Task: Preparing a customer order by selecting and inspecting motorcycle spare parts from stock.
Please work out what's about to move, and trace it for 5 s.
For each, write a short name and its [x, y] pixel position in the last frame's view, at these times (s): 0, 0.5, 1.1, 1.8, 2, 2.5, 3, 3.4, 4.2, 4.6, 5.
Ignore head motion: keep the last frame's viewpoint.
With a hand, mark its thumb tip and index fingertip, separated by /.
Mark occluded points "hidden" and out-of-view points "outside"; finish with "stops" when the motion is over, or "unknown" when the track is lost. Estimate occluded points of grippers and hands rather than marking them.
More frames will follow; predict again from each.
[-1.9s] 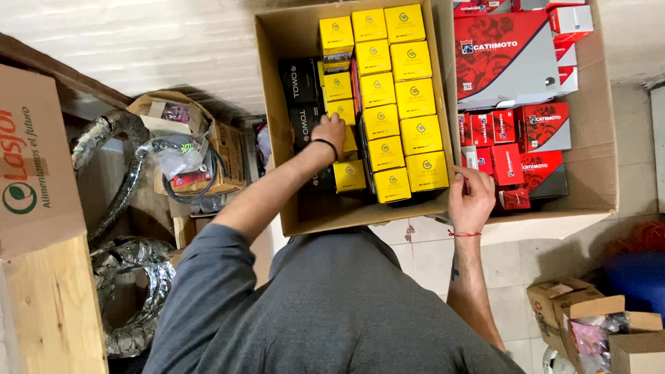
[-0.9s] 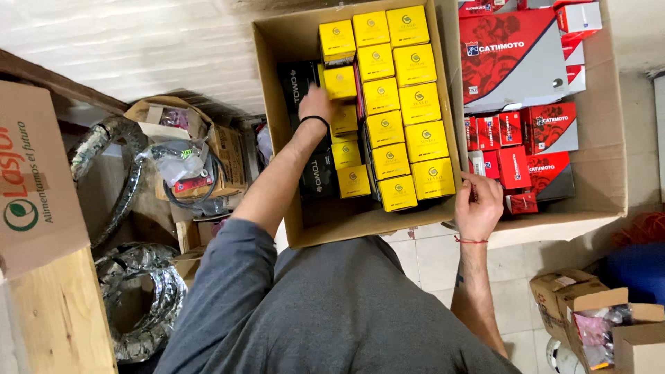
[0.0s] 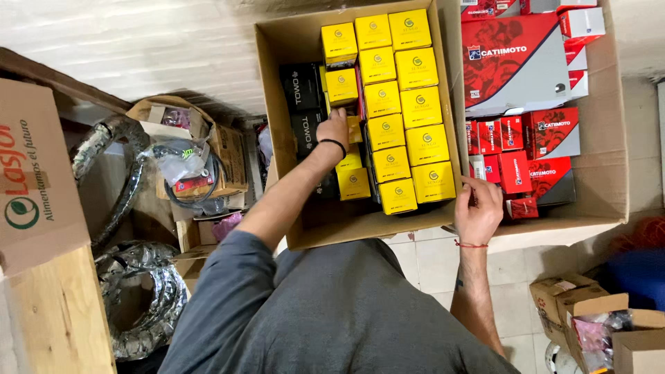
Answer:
small yellow parts box: [339, 43] [331, 35] [343, 24] [338, 40] [338, 40] [338, 40] [338, 40] [338, 40] hidden hidden hidden
left hand: [340, 130]/[338, 112] [332, 58]/[318, 22] [341, 48]/[335, 16] [350, 77]/[311, 51] [344, 66]/[327, 82] [344, 47]/[337, 65] [230, 86]/[280, 65] [192, 233]/[216, 223] [237, 366]/[239, 365] outside outside
right hand: [469, 185]/[462, 179] [468, 186]/[463, 178] [467, 187]/[463, 180] [464, 187]/[459, 183] [464, 186]/[458, 182] [465, 187]/[459, 183] [475, 189]/[468, 183] [426, 202]/[418, 202] [333, 268]/[327, 265] [275, 278]/[276, 275] outside

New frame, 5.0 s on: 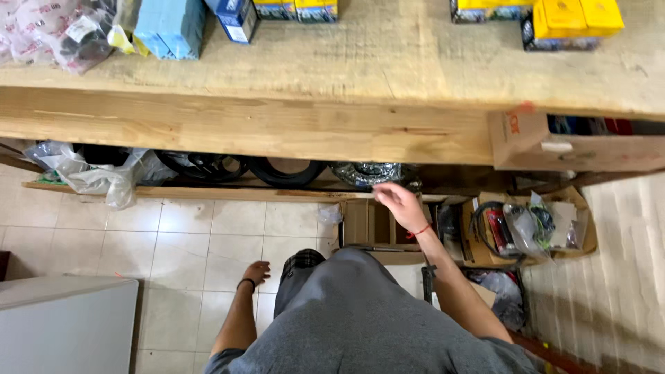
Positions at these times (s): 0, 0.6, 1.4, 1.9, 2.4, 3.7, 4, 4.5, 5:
larger yellow piston kit box: [317, 8] [317, 8] [321, 20] [335, 63] [374, 134] [437, 350] outside outside outside
left hand: [273, 264]/[273, 258] [255, 206]/[258, 205] [249, 181]/[252, 183] [265, 185]/[270, 185] [342, 166]/[330, 121] [394, 349]/[413, 365] outside outside outside
right hand: [378, 197]/[375, 189] [318, 40]/[312, 20] [302, 40]/outside [318, 60]/[355, 11] [364, 147]/[415, 110] [394, 341]/outside outside outside outside

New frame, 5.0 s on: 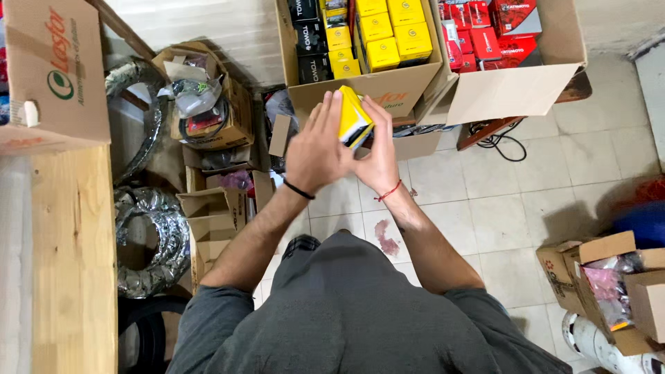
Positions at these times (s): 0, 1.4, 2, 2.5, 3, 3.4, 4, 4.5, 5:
larger yellow piston kit box: [351, 118] [346, 7] outside [358, 1] outside outside [363, 15] [354, 9] [349, 7]
flat printed piston ring packet: hidden hidden outside [356, 1] outside outside outside outside [346, 7]
left hand: [341, 143]/[336, 93] [326, 13]/outside outside outside [353, 21]/outside [347, 13]/outside outside outside [349, 22]/outside
right hand: [342, 143]/[362, 103] [348, 22]/outside outside [370, 14]/outside [361, 7]/outside [369, 5]/outside [375, 20]/[392, 5] [370, 13]/[388, 2] [359, 2]/outside

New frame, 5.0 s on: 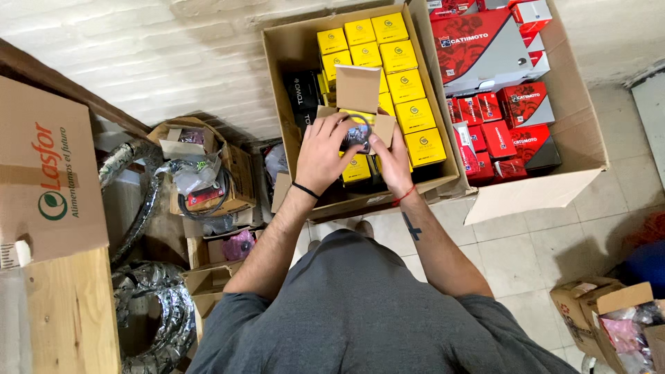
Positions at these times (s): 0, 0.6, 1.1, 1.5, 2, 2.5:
larger yellow piston kit box: [359, 132] [360, 134] [353, 136] [358, 130] [347, 132] [334, 142]
left hand: [360, 146]/[355, 124] [341, 131]/[328, 110] [350, 137]/[331, 96] [354, 150]/[362, 136] [349, 159]/[353, 149] [337, 169]/[318, 159]
right hand: [372, 132]/[386, 109] [384, 133]/[389, 119] [363, 138]/[374, 116] [385, 122]/[368, 118] [363, 132]/[364, 114] [341, 151]/[363, 122]

